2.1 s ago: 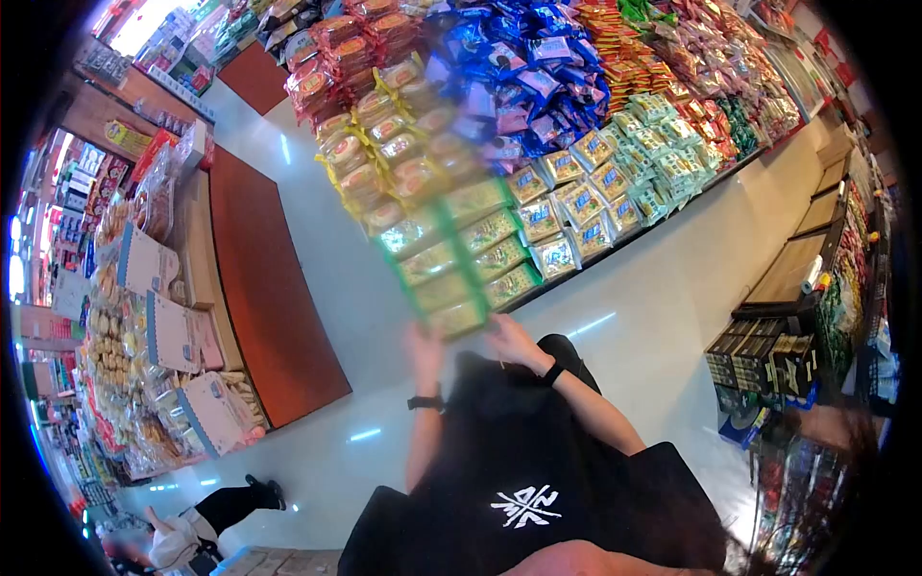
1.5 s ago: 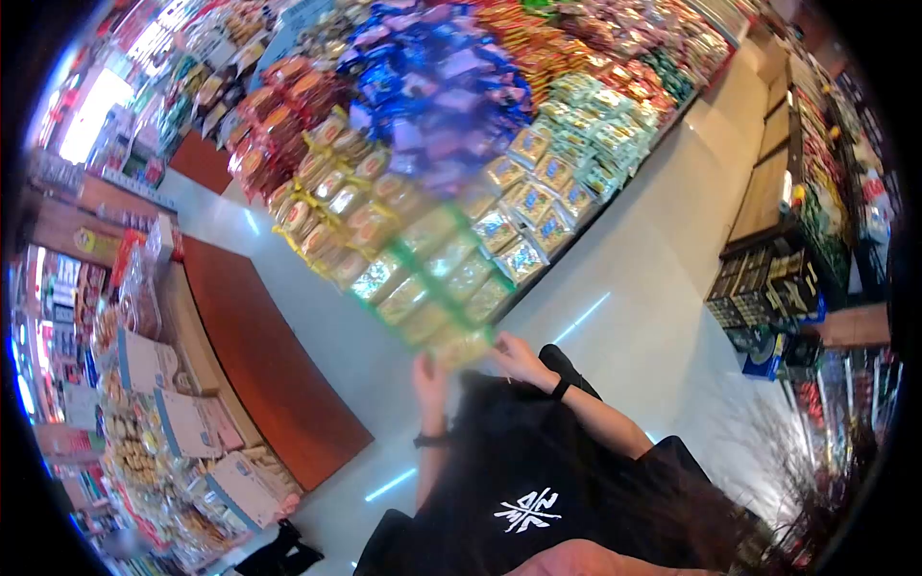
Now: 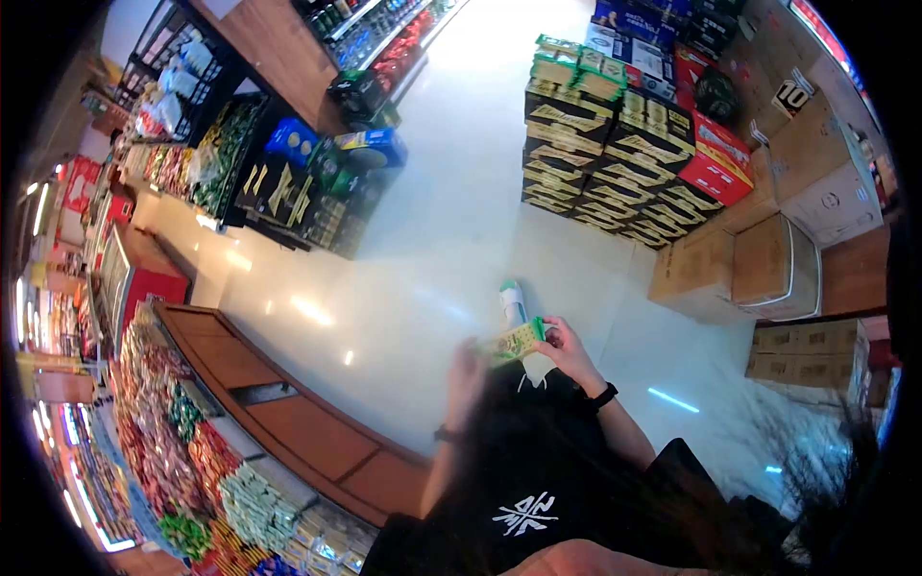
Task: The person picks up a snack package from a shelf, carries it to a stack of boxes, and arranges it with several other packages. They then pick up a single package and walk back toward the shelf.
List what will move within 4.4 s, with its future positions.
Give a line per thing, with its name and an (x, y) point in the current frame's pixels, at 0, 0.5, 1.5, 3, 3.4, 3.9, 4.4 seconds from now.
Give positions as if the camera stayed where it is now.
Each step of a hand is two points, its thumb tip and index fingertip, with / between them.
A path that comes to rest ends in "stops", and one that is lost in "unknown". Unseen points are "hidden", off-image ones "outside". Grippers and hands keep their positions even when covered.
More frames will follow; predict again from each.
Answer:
green and yellow cracker pack: (516, 341) (526, 250) (556, 140) (557, 55) stops
left hand: (487, 353)/(476, 339) (492, 252)/(484, 244) (530, 133)/(527, 121) (546, 48)/(538, 44) (536, 62)/(516, 51) (522, 132)/(507, 124) (527, 254)/(512, 262)
right hand: (536, 343)/(539, 323) (544, 253)/(547, 228) (568, 141)/(581, 127) (576, 59)/(579, 49) (572, 57)/(574, 51) (543, 108)/(545, 104) (547, 224)/(543, 220)

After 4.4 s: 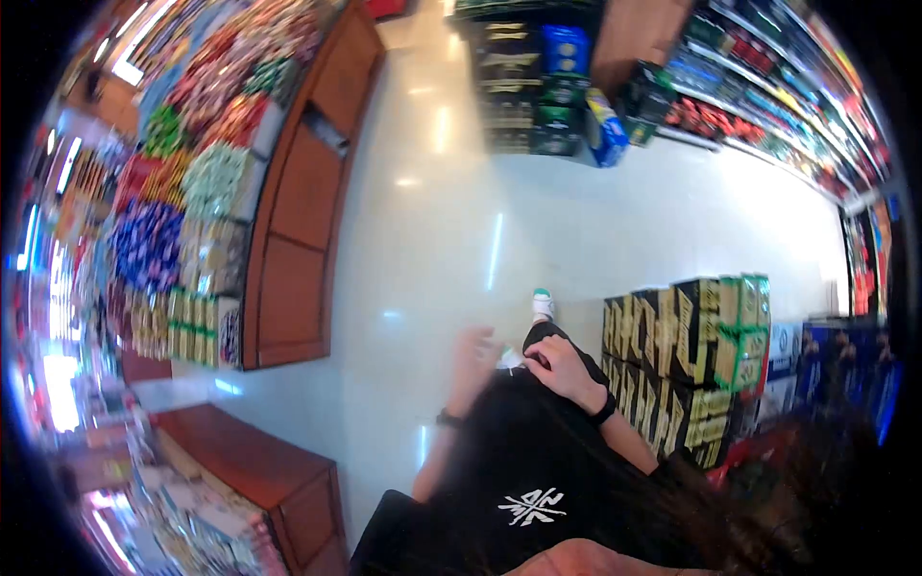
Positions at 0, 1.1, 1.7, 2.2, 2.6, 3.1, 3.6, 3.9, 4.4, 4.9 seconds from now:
green and yellow cracker pack: (225, 315) (225, 315) (225, 315) (225, 315) (218, 345) (222, 344) (235, 345) (253, 322) (334, 286) (429, 318)
left hand: (500, 346)/(489, 332) (293, 338)/(291, 338) (248, 352)/(247, 352) (197, 362)/(193, 366) (179, 357)/(182, 363) (193, 365)/(196, 366) (204, 360)/(211, 360) (223, 339)/(224, 337) (284, 300)/(286, 293) (393, 315)/(397, 303)
right hand: (528, 361)/(531, 356) (295, 319)/(294, 314) (254, 330)/(255, 326) (190, 344)/(188, 335) (191, 339)/(188, 323) (201, 341)/(202, 334) (207, 334)/(210, 332) (219, 316)/(225, 313) (306, 285)/(318, 278) (417, 337)/(432, 335)

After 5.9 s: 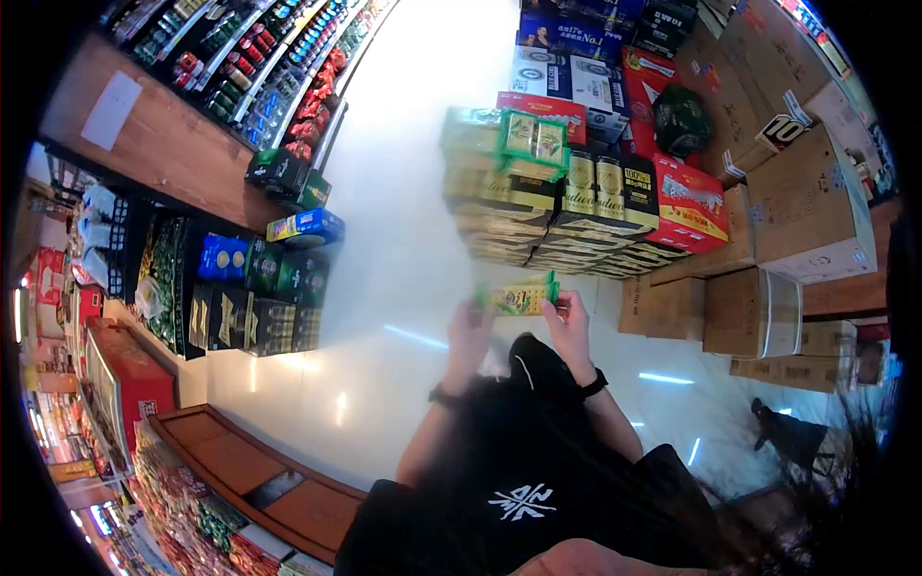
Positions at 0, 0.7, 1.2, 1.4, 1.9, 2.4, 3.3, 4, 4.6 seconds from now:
green and yellow cracker pack: (517, 298) (546, 156) (539, 133) (539, 141) (542, 139) (537, 150) stops
left hand: (489, 312)/(478, 298) (520, 156)/(506, 145) (520, 134)/(509, 126) (518, 137)/(506, 128) (523, 124)/(509, 114) (527, 147)/(509, 131) (538, 155)/(519, 138) (525, 165)/(506, 147) (469, 260)/(460, 258)
right hand: (544, 303)/(552, 298) (571, 160)/(576, 165) (564, 137)/(570, 139) (565, 141)/(571, 144) (568, 137)/(572, 140) (564, 156)/(566, 162) (565, 149)/(566, 154) (584, 140)/(584, 144) (504, 236)/(499, 232)

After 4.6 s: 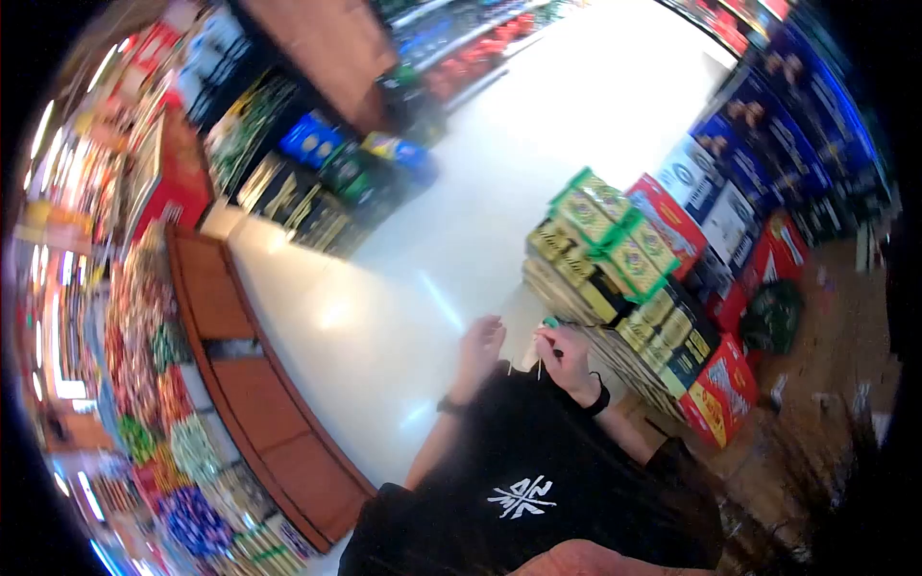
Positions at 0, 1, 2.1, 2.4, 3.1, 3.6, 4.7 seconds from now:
left hand: (503, 328)/(498, 319) (337, 495)/(333, 491) (291, 531)/(292, 530) (278, 540)/(278, 540) (263, 551)/(267, 549) (260, 552)/(265, 549) (273, 563)/(275, 565)
right hand: (543, 340)/(542, 333) (349, 494)/(347, 493) (288, 511)/(290, 508) (283, 524)/(283, 520) (260, 535)/(262, 530) (259, 539)/(260, 538) (266, 552)/(265, 547)

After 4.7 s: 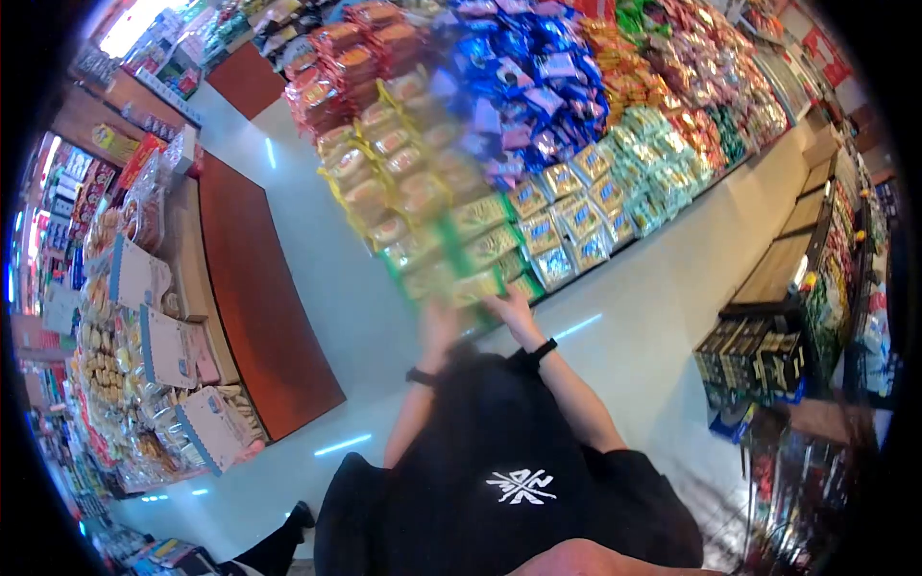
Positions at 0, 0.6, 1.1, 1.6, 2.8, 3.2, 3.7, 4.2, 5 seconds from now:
green and yellow cracker pack: (474, 288) (444, 308) (493, 330) (612, 401) (659, 538) (662, 551) (681, 568) outside outside
left hand: (453, 300)/(438, 289) (422, 311)/(403, 306) (479, 337)/(467, 322) (631, 415)/(627, 396) (675, 551)/(684, 542) (680, 565)/(690, 555) outside/(704, 569) outside outside
right hand: (487, 296)/(489, 285) (460, 306)/(468, 299) (521, 341)/(523, 327) (642, 428)/(642, 427) (668, 567)/(664, 566) outside outside outside outside

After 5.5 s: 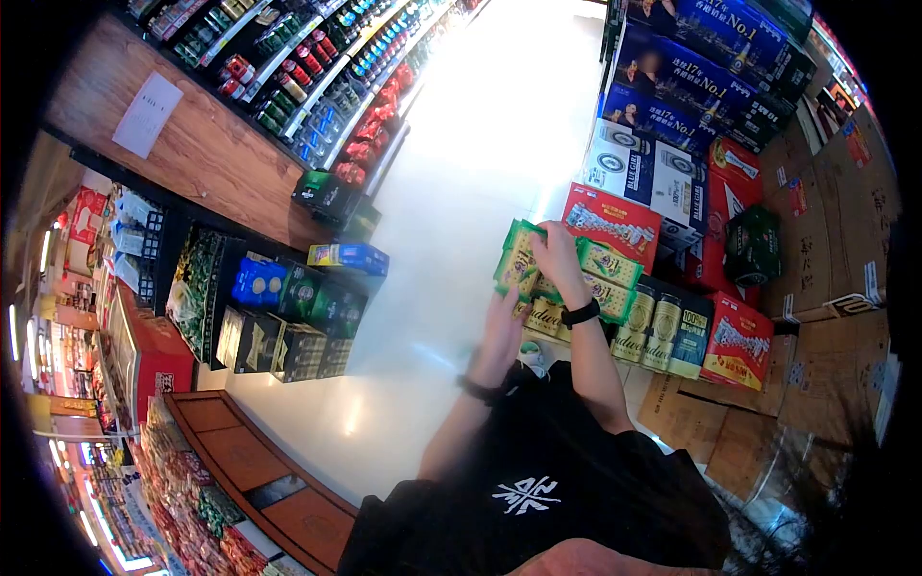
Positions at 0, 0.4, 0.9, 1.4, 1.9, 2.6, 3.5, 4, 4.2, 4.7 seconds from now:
green and yellow cracker pack: (521, 268) (521, 265) (545, 272) (563, 265) (559, 263) (559, 265) (458, 391) hidden hidden hidden
left hand: (512, 286)/(518, 273) (515, 286)/(517, 272) (543, 310)/(541, 295) (545, 301)/(558, 295) (545, 301)/(551, 290) (540, 307)/(546, 294) (401, 485)/(402, 468) (376, 551)/(378, 536) (374, 563)/(377, 552) (378, 572)/(380, 570)
right hand: (533, 233)/(539, 229) (533, 232)/(541, 227) (551, 239)/(559, 236) (572, 241)/(580, 231) (565, 245)/(577, 229) (553, 249)/(573, 227) (420, 502)/(410, 497) (400, 564)/(389, 562) (400, 558)/(392, 556) (373, 548)/(369, 545)

